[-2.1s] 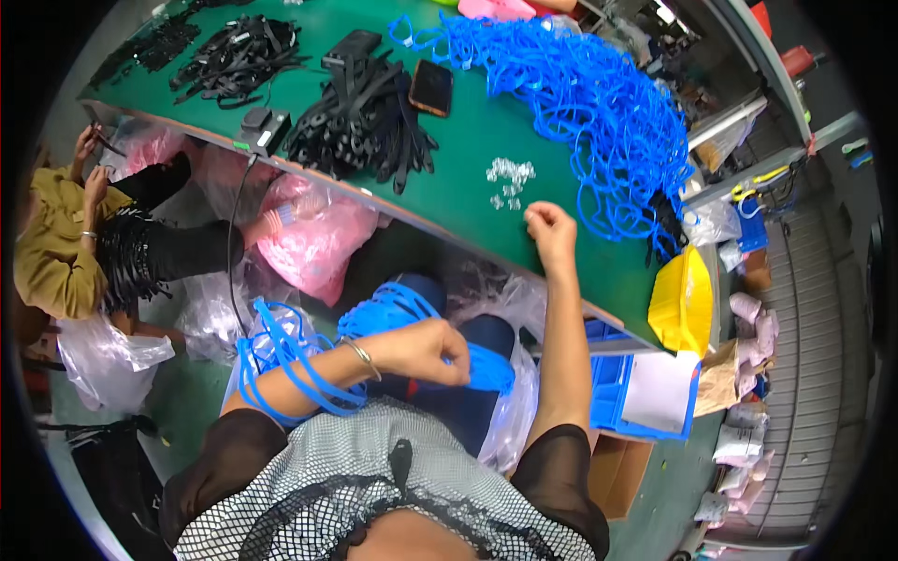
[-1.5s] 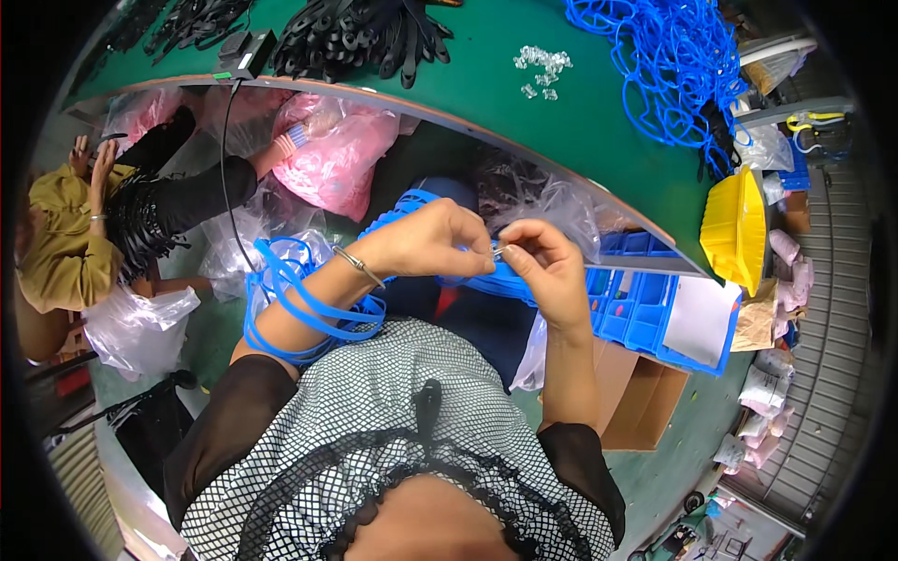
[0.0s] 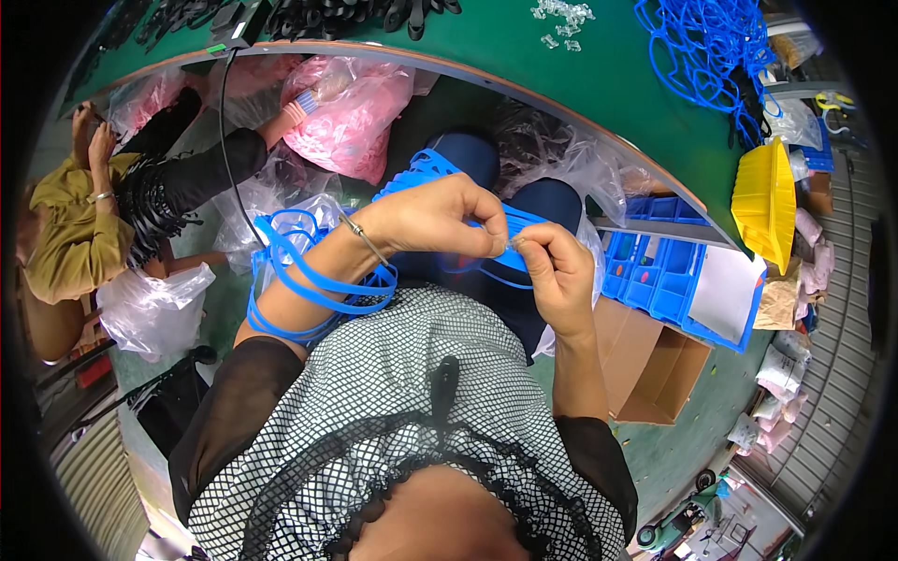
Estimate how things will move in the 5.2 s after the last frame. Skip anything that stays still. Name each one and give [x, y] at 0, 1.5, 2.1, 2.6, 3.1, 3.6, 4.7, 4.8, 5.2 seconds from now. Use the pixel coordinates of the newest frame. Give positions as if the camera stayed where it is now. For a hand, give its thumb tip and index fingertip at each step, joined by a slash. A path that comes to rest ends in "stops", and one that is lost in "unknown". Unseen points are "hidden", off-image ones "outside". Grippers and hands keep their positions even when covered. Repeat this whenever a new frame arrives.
blue goggle frame with strap: [511, 261] [513, 238] [513, 221] [513, 215] [510, 217] [516, 242] [492, 250] stops
small clear plastic buckle: [509, 244] [518, 236] [517, 218] [521, 214] [516, 212] [518, 243] [497, 199] [498, 204] [503, 196]
left hand: [491, 254]/[492, 255] [503, 233]/[522, 219] [506, 230]/[517, 206] [516, 229]/[511, 215] [502, 217]/[502, 206] [504, 246]/[503, 235] [480, 190]/[486, 214] [487, 195]/[494, 217] [489, 190]/[493, 219]
right hand: [518, 243]/[522, 242] [527, 243]/[523, 245] [524, 224]/[529, 215] [525, 222]/[529, 214] [527, 220]/[524, 223] [520, 225]/[522, 238] [506, 206]/[515, 203] [510, 205]/[520, 202] [516, 204]/[523, 194]

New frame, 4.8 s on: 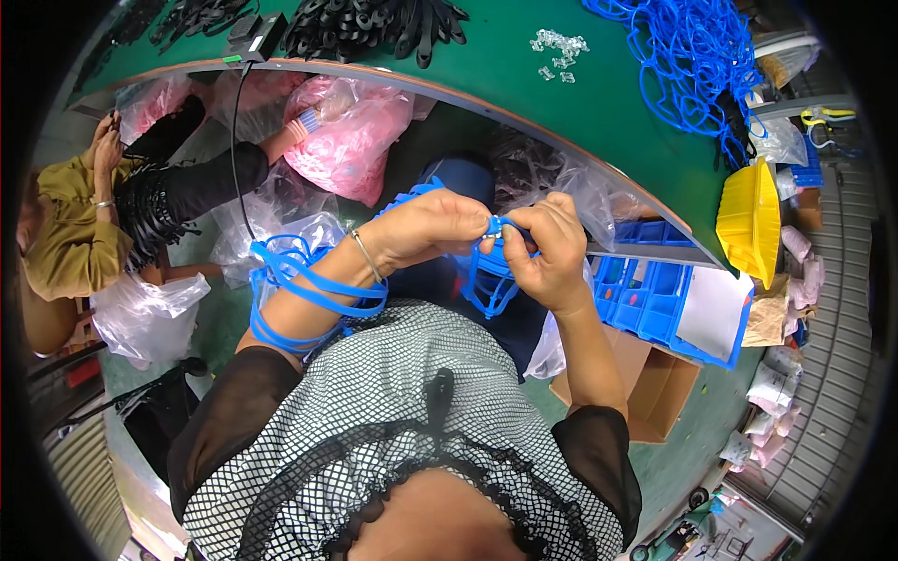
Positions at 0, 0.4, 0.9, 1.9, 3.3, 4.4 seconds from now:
blue goggle frame with strap: [490, 269] [495, 271] [565, 174] [724, 319] [655, 239] [586, 118]
small clear plastic buckle: [497, 226] [501, 218] [603, 197] hidden hidden hidden
left hand: [487, 217]/[492, 238] [489, 213]/[492, 239] [474, 202]/[473, 203] [501, 172]/[522, 166] [481, 127]/[502, 156] [598, 111]/[592, 128]
right hand: [508, 227]/[517, 224] [513, 226]/[519, 217] [606, 208]/[587, 196] [751, 334]/[755, 299] [674, 307]/[667, 282] [422, 267]/[467, 203]

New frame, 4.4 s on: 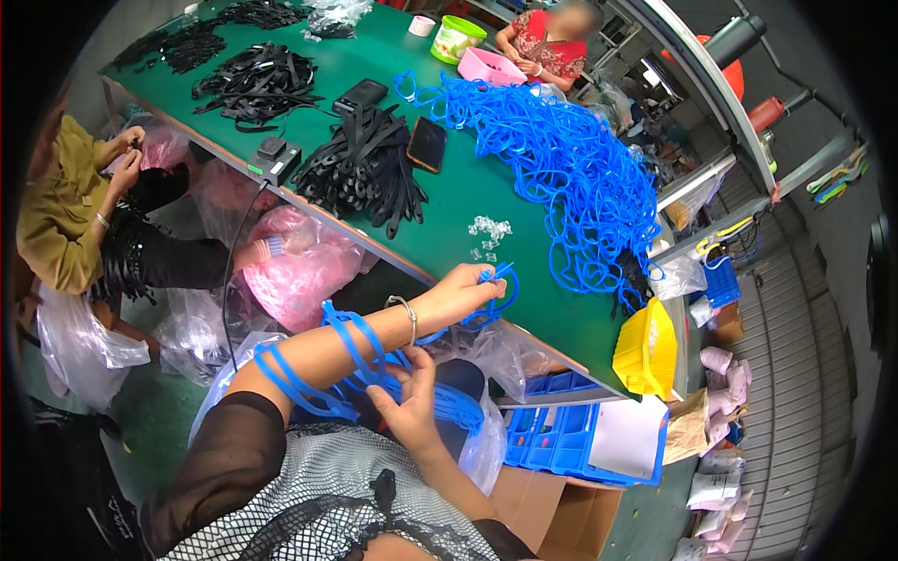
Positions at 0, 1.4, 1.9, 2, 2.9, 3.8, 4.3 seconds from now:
blue goggle frame with strap: [497, 289] [510, 320] [502, 320] [503, 323] [499, 345] [482, 364] [475, 381]
left hand: [506, 284]/[501, 296] [517, 322]/[511, 328] [508, 322]/[511, 334] [509, 323]/[512, 336] [469, 316]/[465, 332] [475, 324]/[468, 339] [475, 345]/[470, 343]
right hand: [368, 388]/[406, 346] [456, 369]/[453, 359] [472, 355]/[524, 324] [472, 356]/[524, 326] [483, 375]/[524, 325] [470, 393]/[503, 341] [458, 378]/[492, 339]

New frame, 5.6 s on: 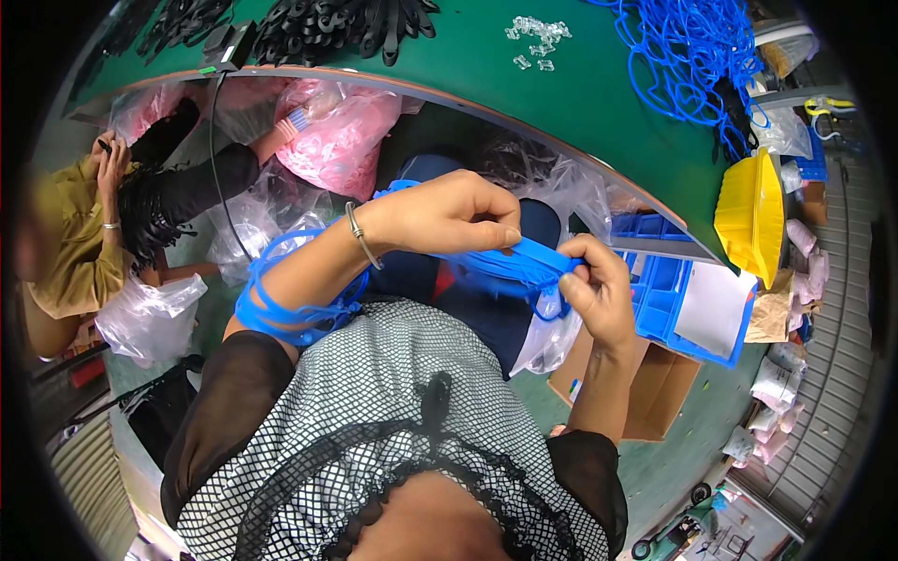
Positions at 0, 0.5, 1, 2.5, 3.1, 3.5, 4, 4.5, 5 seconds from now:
blue goggle frame with strap: [558, 269] [557, 273] [554, 273] [548, 259] [539, 251] [537, 259] [542, 264] [546, 268] [535, 277]
small clear plastic buckle: [522, 62] [522, 62] [522, 62] [529, 70] [540, 119] [547, 161] [542, 250] [537, 259] [532, 267]
left hand: [514, 241]/[498, 248] [535, 220]/[515, 239] [535, 212]/[528, 238] [525, 84]/[528, 71] [510, 116]/[516, 91] [532, 163]/[539, 156] [531, 250]/[543, 243] [509, 267]/[539, 263] [526, 266]/[526, 269]
right hand: [559, 279]/[563, 261] [576, 280]/[572, 279] [575, 282]/[568, 280] [559, 261]/[559, 258] [548, 263]/[549, 259] [548, 266]/[548, 261] [548, 268]/[554, 266] [545, 278]/[547, 274] [547, 279]/[544, 278]

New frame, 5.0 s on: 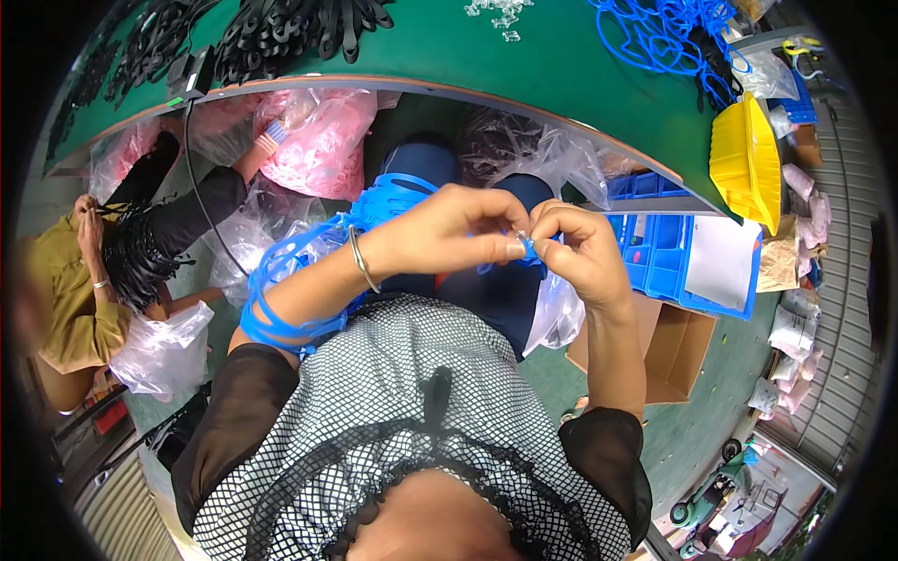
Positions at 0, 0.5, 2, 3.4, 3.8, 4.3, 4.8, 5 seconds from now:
blue goggle frame with strap: [530, 251] [522, 276] [521, 236] [514, 241] [519, 240] [442, 129] hidden hidden
small clear plastic buckle: [525, 241] [520, 267] [506, 231] [502, 226] [502, 229] [447, 83] hidden hidden
left hand: [518, 241]/[520, 244] [512, 280]/[507, 287] [500, 234]/[496, 241] [494, 242]/[500, 232] [501, 225]/[508, 210] [447, 136]/[473, 135] [519, 302]/[537, 290] [522, 303]/[548, 289]
right hand: [543, 251]/[540, 251] [535, 264]/[539, 259] [512, 247]/[522, 226] [523, 249]/[517, 227] [531, 238]/[527, 218] [425, 214]/[409, 188] [400, 116]/[410, 106] [628, 60]/[629, 51]

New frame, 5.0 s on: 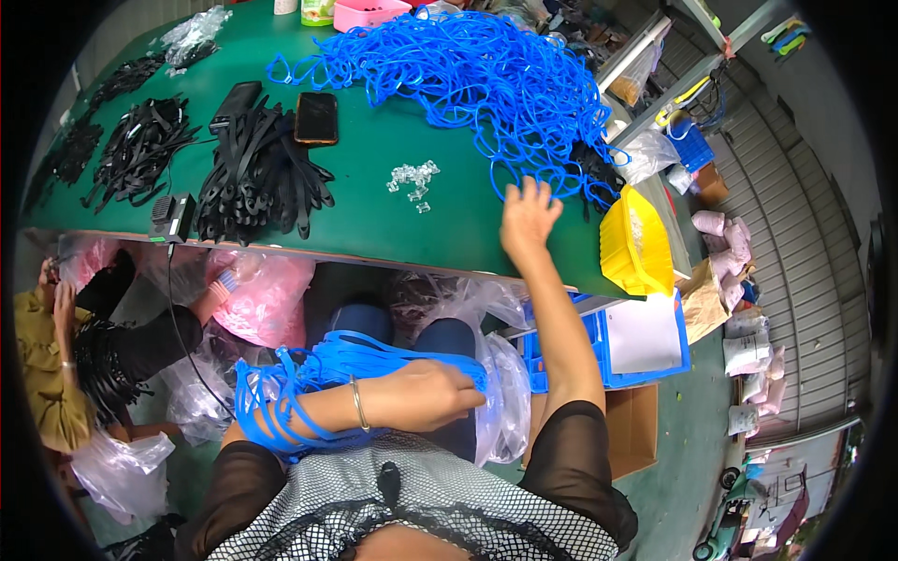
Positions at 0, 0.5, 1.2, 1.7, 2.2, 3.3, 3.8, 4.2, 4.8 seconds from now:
blue goggle frame: [516, 182] [465, 297] [410, 354] [417, 401] [418, 402] [399, 400] [401, 402] [398, 386] [367, 387]
blue silicone strap: hidden hidden [444, 371] [460, 380] [485, 397] [428, 378] [426, 384] [424, 371] [415, 361]
left hand: [457, 421]/[475, 406] [438, 339]/[454, 301] [395, 339]/[400, 331] [422, 387]/[425, 383] [426, 388]/[427, 385] [406, 374]/[418, 376] [412, 382]/[418, 381] [410, 369]/[413, 364] [392, 359]/[393, 367]
right hand: [511, 205]/[511, 197] [496, 305]/[493, 289] [466, 376]/[466, 368] [480, 383]/[480, 377] [516, 409]/[501, 406] [444, 375]/[435, 383] [433, 380]/[429, 383] [428, 379]/[436, 370] [437, 355]/[432, 358]

